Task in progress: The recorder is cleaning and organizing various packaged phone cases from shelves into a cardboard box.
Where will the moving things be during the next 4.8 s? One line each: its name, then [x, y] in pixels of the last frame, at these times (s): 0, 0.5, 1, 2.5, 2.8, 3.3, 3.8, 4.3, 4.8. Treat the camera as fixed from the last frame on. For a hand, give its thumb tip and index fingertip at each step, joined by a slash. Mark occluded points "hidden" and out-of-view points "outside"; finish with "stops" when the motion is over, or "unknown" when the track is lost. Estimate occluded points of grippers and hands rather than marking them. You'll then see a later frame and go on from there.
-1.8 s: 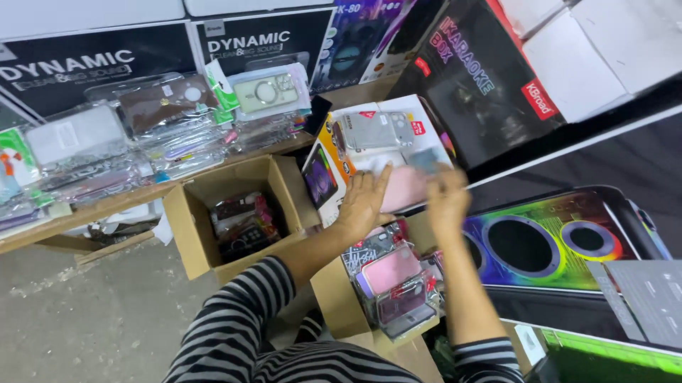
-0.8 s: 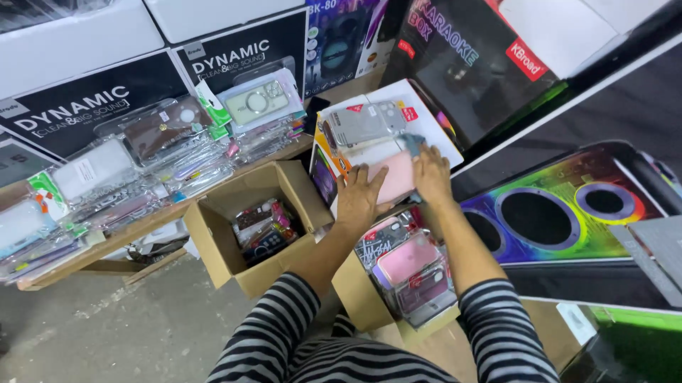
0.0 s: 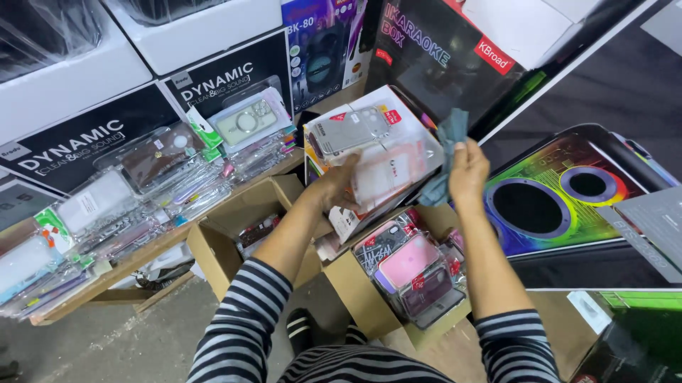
gray-blue cleaning cloth: [448, 151] [387, 147] [381, 157] [401, 156] [401, 156] [401, 156] [401, 156] [407, 137] [346, 166]
packaged pale pink phone case: [392, 170] [368, 182] [369, 186] [263, 236] [247, 226] [237, 236] stops
packaged gray transparent phone case: [352, 130] [352, 130] [352, 130] [352, 130] [352, 130] [352, 130] [350, 127] [350, 130] [378, 169]
left hand: [359, 149]/[353, 168] [347, 187]/[341, 179] [350, 187]/[345, 179] [219, 256]/[210, 242] [205, 252]/[196, 233] [244, 215]/[239, 202] [341, 151]/[332, 118] [343, 158]/[337, 110] [361, 203]/[349, 154]
right hand: [459, 147]/[453, 142] [390, 177]/[384, 155] [388, 186]/[378, 168] [285, 222]/[280, 209] [274, 220]/[274, 202] [283, 209]/[277, 194] [366, 148]/[358, 134] [414, 152]/[411, 140] [364, 190]/[357, 186]

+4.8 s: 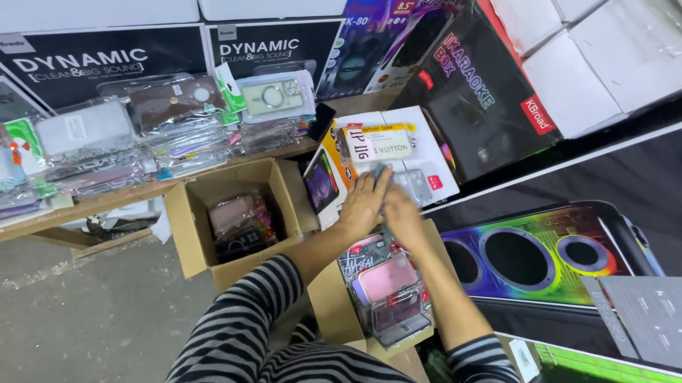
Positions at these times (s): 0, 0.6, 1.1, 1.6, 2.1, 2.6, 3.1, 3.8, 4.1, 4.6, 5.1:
gray-blue cleaning cloth: [380, 176] [382, 172] [436, 179] [485, 179] [392, 165] [427, 161] [435, 172] stops
packaged gray transparent phone case: [410, 187] [413, 189] [406, 191] [420, 191] [389, 192] [396, 195] [370, 185] [285, 211] [263, 214] [237, 220] [237, 220]
left hand: [383, 215]/[388, 165] [384, 215]/[381, 166] [391, 220]/[387, 180] [411, 182]/[395, 191] [370, 183]/[361, 179] [369, 188]/[364, 183] [321, 202]/[332, 179] [238, 228]/[228, 209] [216, 233]/[210, 210] [258, 200]/[258, 182] [366, 151]/[368, 114]
right hand: [388, 204]/[382, 197] [386, 208]/[378, 187] [440, 204]/[435, 188] [488, 196]/[487, 182] [398, 196]/[397, 175] [441, 181]/[433, 170] [438, 167]/[410, 166] [303, 206]/[307, 186] [280, 217]/[282, 199] [296, 209]/[292, 191] [378, 154]/[378, 136]

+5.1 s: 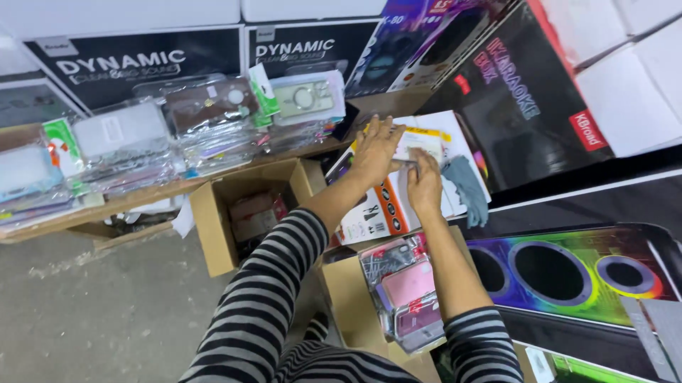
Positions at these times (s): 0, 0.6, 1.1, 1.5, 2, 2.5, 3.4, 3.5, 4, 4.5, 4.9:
gray-blue cleaning cloth: [467, 189] [476, 185] [414, 202] [413, 176] [468, 195] [506, 198] [449, 167] [457, 168] [465, 188] stops
Vuitton case in yellow-trimmed packet: [416, 146] [429, 159] [440, 195] [435, 198] [438, 203] [442, 198] [421, 199] [418, 200] [386, 204] [310, 212] [277, 222]
left hand: [398, 166]/[403, 129] [406, 178]/[425, 131] [416, 216]/[417, 171] [415, 224]/[419, 175] [418, 221]/[419, 193] [433, 176]/[421, 194] [396, 192]/[395, 183] [391, 194]/[393, 183] [356, 225]/[374, 215] [277, 219]/[270, 205] [245, 233]/[241, 217]
right hand: [411, 170]/[412, 152] [482, 190]/[483, 181] [417, 203]/[409, 185] [421, 201]/[412, 184] [468, 211]/[464, 202] [510, 204]/[507, 193] [454, 187]/[449, 173] [461, 189]/[458, 174] [421, 197]/[420, 182] [342, 207]/[355, 182] [309, 225]/[304, 205]

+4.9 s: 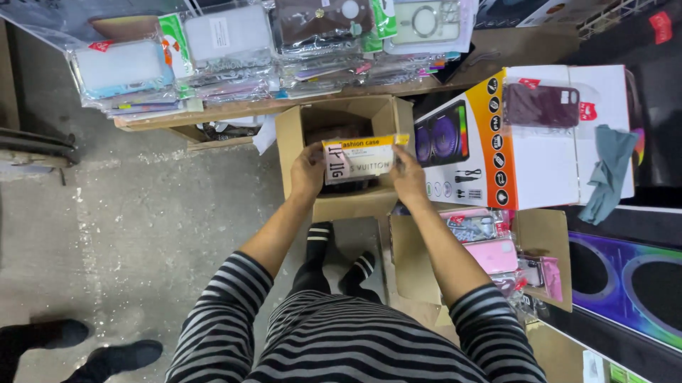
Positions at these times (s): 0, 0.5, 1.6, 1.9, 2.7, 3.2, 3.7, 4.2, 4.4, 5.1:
gray-blue cleaning cloth: [610, 172] [610, 172] [544, 119] [590, 109] [607, 139] [657, 135] [584, 117] [607, 126] [614, 147] [614, 147]
Vuitton case in yellow-trimmed packet: [361, 159] [341, 158] [380, 176] [380, 176] [380, 176] [380, 176] [380, 176] hidden hidden hidden
packaged dark maroon phone case: [541, 105] [541, 105] [568, 146] [550, 142] [555, 140] [534, 142] [515, 139] [508, 133] [502, 135] [366, 149]
left hand: [323, 163]/[321, 146] [335, 163]/[333, 149] [518, 169]/[562, 110] [530, 168]/[555, 105] [528, 165]/[538, 134] [514, 88]/[496, 125] [496, 137]/[481, 119] [472, 138]/[477, 116] [464, 145]/[486, 123] [331, 158]/[327, 140]
right hand: [391, 169]/[391, 146] [399, 186]/[395, 167] [524, 151]/[521, 140] [573, 141]/[583, 114] [589, 168]/[595, 146] [620, 164]/[635, 144] [570, 157]/[580, 131] [611, 148]/[619, 134] [615, 136]/[568, 120] [404, 158]/[404, 142]

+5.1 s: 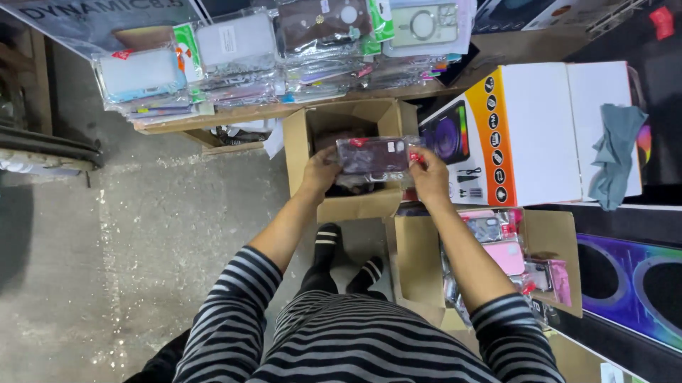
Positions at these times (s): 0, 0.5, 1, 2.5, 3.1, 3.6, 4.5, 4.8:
packaged dark maroon phone case: [373, 157] [358, 153] [340, 168] hidden hidden hidden hidden hidden
clear case in green-topped packet: [231, 43] [231, 43] [231, 43] [231, 43] [248, 48] [238, 45] [230, 39] [227, 38]
stack of packaged phone cases: [238, 77] [238, 77] [238, 77] [238, 77] [247, 64] [230, 57] [204, 41] [193, 35]
left hand: [339, 166]/[335, 150] [330, 165]/[326, 157] [328, 189]/[327, 178] [219, 80]/[201, 66] [240, 68]/[207, 61] [232, 65]/[211, 64] [219, 51]/[204, 51] [213, 43]/[197, 45]
right hand: [409, 165]/[409, 150] [390, 161]/[383, 149] [391, 193]/[388, 181] [303, 96]/[303, 93] [286, 81]/[290, 87] [279, 62]/[282, 77] [275, 57]/[271, 68] [270, 62]/[264, 72]

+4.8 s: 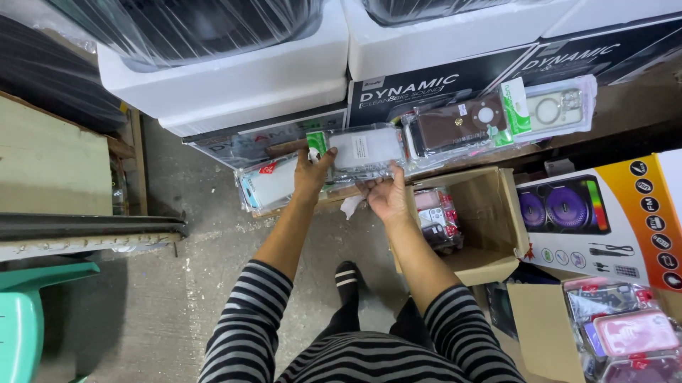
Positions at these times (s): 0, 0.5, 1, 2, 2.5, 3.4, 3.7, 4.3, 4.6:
clear case in green-topped packet: [362, 148] [361, 153] [363, 147] outside outside outside outside outside outside
stack of packaged phone cases: [364, 166] [362, 170] [372, 165] outside outside stops
left hand: [337, 147]/[312, 145] [337, 148]/[311, 141] [328, 147]/[308, 138] outside/[654, 159] outside outside outside outside outside
right hand: [394, 160]/[384, 168] [392, 173]/[383, 174] [397, 166]/[390, 168] outside outside outside outside outside outside

